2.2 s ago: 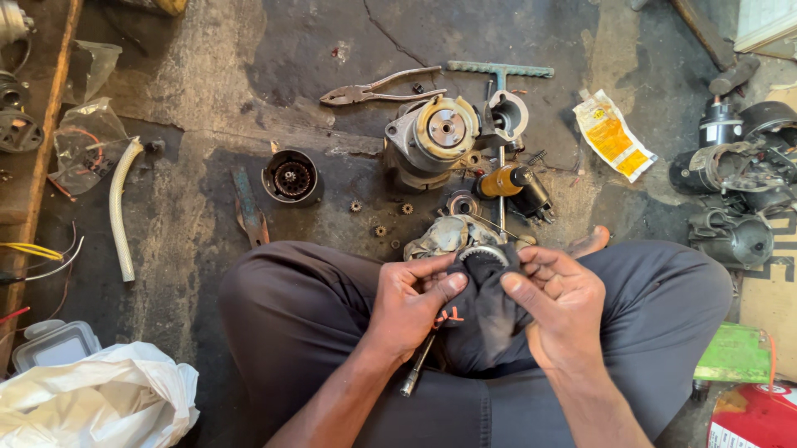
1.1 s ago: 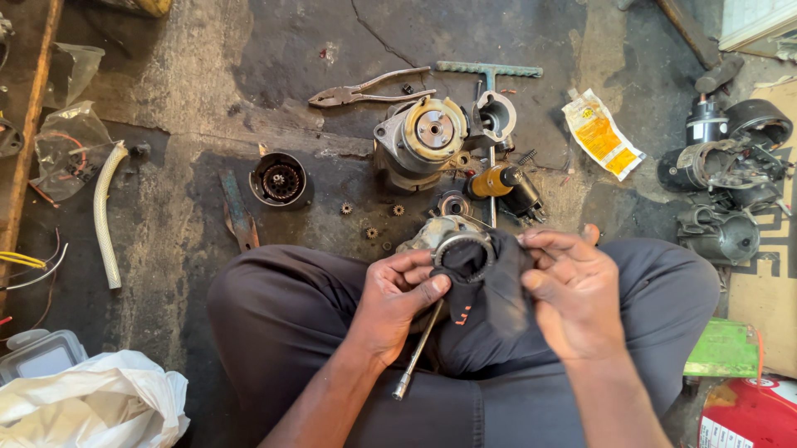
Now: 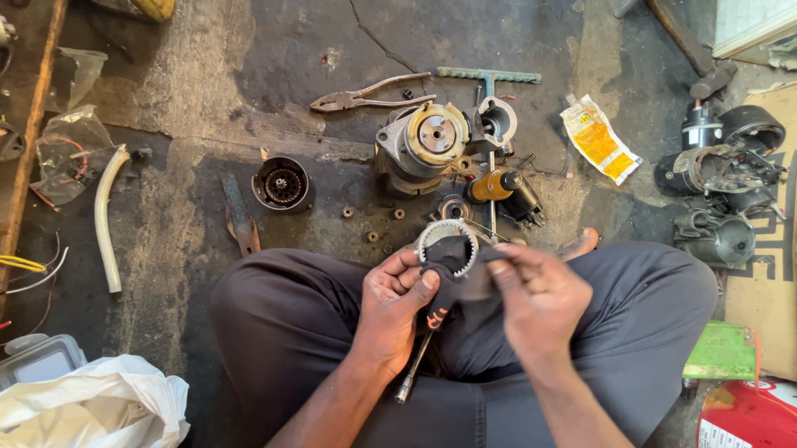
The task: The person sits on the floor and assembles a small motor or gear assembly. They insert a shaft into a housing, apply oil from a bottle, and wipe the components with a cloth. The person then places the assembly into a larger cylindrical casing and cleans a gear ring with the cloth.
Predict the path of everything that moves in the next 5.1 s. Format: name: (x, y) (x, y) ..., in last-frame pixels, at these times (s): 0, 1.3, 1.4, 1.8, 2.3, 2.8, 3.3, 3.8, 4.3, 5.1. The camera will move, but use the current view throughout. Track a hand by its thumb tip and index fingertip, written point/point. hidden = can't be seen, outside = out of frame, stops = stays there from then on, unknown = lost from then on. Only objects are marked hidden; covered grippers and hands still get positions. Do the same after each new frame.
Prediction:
metal gear ring: (447, 249) (460, 257) (459, 255) (456, 250) (469, 273) (457, 302) (485, 311) (467, 317) stops
black cloth with orange lettering: (463, 281) (485, 276) (480, 276) (459, 278) (476, 288) (487, 265) (505, 265) (472, 277) (470, 279) (462, 285)
left hand: (436, 276)/(436, 259) (442, 279)/(443, 260) (442, 279)/(444, 260) (444, 278)/(443, 257) (448, 289)/(451, 268) (439, 275)/(449, 267) (453, 287)/(469, 283) (418, 260)/(427, 272) (451, 294)/(457, 279) (447, 298)/(443, 295)
right hand: (493, 269)/(501, 251) (538, 276)/(537, 251) (522, 281)/(524, 252) (480, 282)/(490, 259) (509, 298)/(502, 248) (513, 311)/(527, 329) (539, 319)/(564, 338) (509, 342)/(524, 338) (516, 328)/(526, 319) (495, 300)/(499, 274)

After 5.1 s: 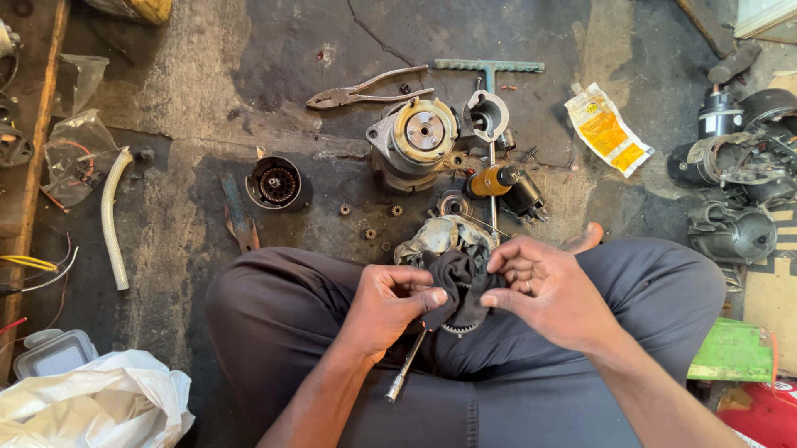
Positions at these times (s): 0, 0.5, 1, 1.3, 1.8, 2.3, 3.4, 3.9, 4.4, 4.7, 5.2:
metal gear ring: (461, 311) (452, 288) (455, 287) (454, 283) (461, 285) (457, 285) (448, 280) (454, 296) (444, 264) (451, 259) (454, 261)
left hand: (444, 296)/(440, 293) (431, 278)/(432, 261) (430, 275)/(433, 261) (429, 272)/(434, 259) (452, 298)/(445, 246) (430, 275)/(442, 274) (425, 270)/(440, 275) (437, 282)/(445, 266) (422, 266)/(438, 264) (424, 264)/(439, 259) (431, 266)/(436, 279)
right hand: (492, 299)/(496, 272) (501, 305)/(506, 261) (490, 280)/(487, 257) (496, 281)/(486, 257) (479, 274)/(484, 255) (491, 271)/(485, 255) (477, 293)/(472, 253) (476, 270)/(479, 254) (471, 304)/(472, 243) (467, 283)/(466, 239) (473, 263)/(463, 228)

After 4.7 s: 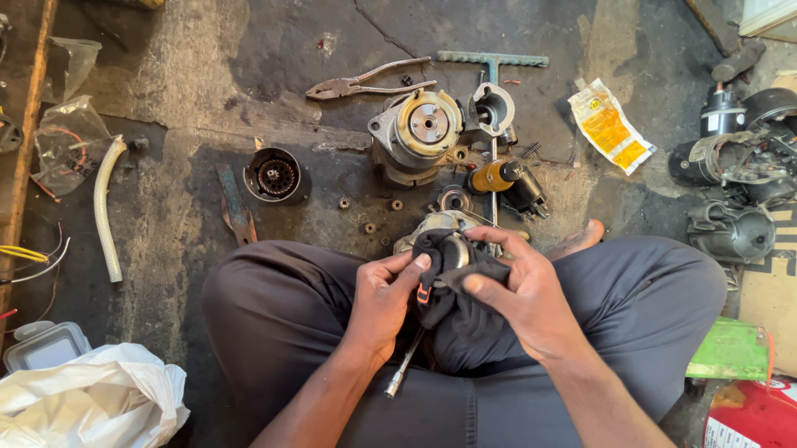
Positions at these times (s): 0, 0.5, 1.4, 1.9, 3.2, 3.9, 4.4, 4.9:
metal gear ring: (455, 255) (457, 258) (482, 249) (476, 313) (454, 283) (461, 283) stops
black cloth with orange lettering: (458, 286) (462, 284) (465, 258) (459, 282) (453, 280) (449, 277) (470, 277) (463, 279)
left hand: (426, 259)/(442, 255) (433, 261)/(438, 275) (445, 262)/(452, 240) (439, 292)/(438, 290) (442, 282)/(445, 277) (453, 282)/(454, 279) (447, 283)/(449, 273) (447, 278)/(448, 274)
right hand: (470, 280)/(470, 236) (477, 261)/(468, 223) (524, 262)/(527, 226) (517, 313)/(517, 265) (504, 266)/(490, 270) (475, 282)/(470, 255) (506, 276)/(494, 249) (488, 296)/(478, 267)

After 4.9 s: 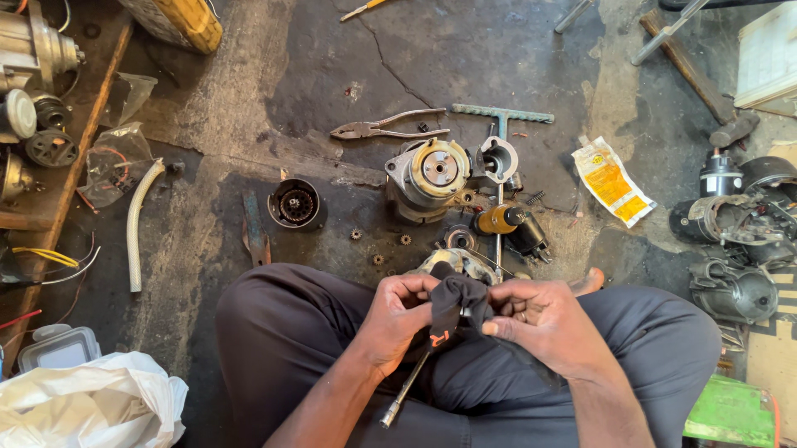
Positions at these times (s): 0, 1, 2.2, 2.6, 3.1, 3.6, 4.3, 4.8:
metal gear ring: (464, 311) (469, 307) (478, 292) (470, 298) (482, 287) (479, 280) (474, 289) (472, 301)
black cloth with orange lettering: (466, 309) (471, 307) (481, 299) (478, 301) (483, 301) (488, 300) (484, 304) (475, 312)
left hand: (451, 305)/(452, 301) (455, 304)/(454, 296) (444, 293)/(454, 294) (438, 293)/(449, 293) (442, 286)/(455, 282) (452, 303)/(462, 283) (450, 310)/(454, 299) (447, 305)/(453, 286)
right hand: (489, 327)/(481, 299) (499, 320)/(488, 295) (510, 295)/(502, 273) (503, 300)/(498, 280) (516, 287)/(500, 259) (508, 276)/(491, 245) (505, 279)/(492, 259) (502, 318)/(489, 270)

